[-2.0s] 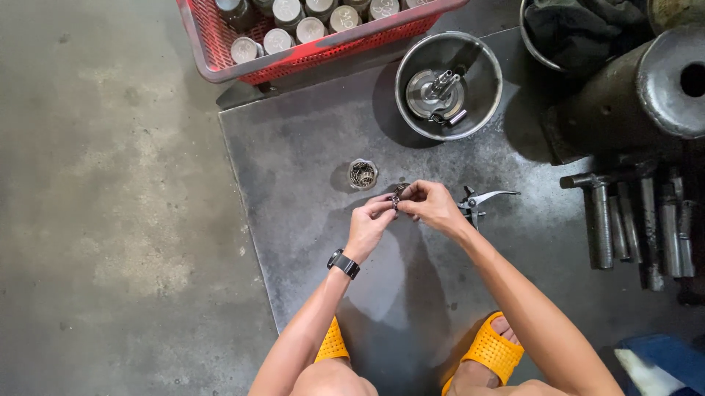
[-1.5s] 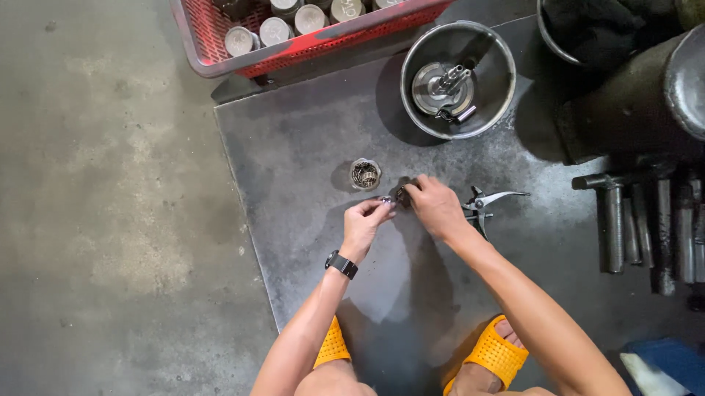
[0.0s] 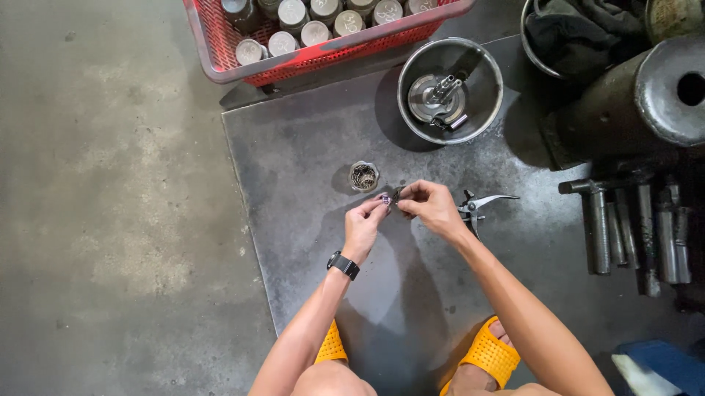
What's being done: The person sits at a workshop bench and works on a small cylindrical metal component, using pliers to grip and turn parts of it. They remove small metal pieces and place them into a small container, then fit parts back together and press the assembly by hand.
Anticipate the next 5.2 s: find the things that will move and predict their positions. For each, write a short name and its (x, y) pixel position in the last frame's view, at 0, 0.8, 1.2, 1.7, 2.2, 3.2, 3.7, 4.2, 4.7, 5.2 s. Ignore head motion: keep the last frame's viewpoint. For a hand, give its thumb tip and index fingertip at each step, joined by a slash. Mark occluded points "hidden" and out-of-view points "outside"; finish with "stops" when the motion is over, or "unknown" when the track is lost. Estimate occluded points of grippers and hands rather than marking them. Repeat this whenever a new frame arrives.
small metal bearing cage: (387, 200) (386, 198) (385, 200) (382, 197) (383, 197) (386, 198) (391, 198) (398, 200) (403, 200) (328, 181)
left hand: (385, 207)/(388, 201) (385, 203)/(390, 200) (384, 203)/(389, 201) (380, 203)/(385, 197) (380, 203)/(385, 197) (389, 201)/(392, 199) (388, 204)/(393, 198) (396, 206)/(400, 200) (396, 198)/(402, 201) (324, 184)/(334, 183)
right hand: (402, 203)/(401, 198) (413, 205)/(416, 201) (417, 205)/(417, 201) (412, 207)/(410, 200) (410, 211)/(418, 203) (409, 203)/(411, 201) (414, 201)/(419, 195) (404, 203)/(406, 200) (406, 221)/(410, 186) (411, 216)/(420, 185)

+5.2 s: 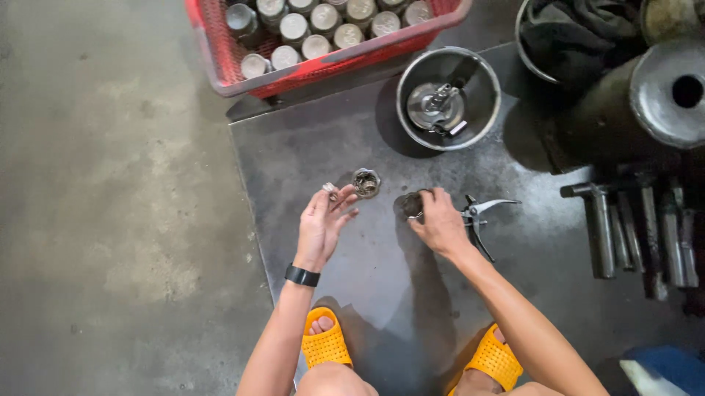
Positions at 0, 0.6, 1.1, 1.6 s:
small metal bearing cage: (331, 190) (363, 174) (399, 179) (410, 184)
small clear jar of metal parts: (366, 183) (382, 191) (412, 200) (419, 204)
small round lid holding metal rollers: (413, 206) (453, 202) (428, 201) (429, 205)
left hand: (327, 194)/(337, 192) (392, 205)/(370, 174) (421, 220)/(407, 176) (426, 225)/(418, 181)
right hand: (413, 224)/(421, 194) (449, 217)/(461, 183) (431, 220)/(433, 180) (441, 225)/(439, 185)

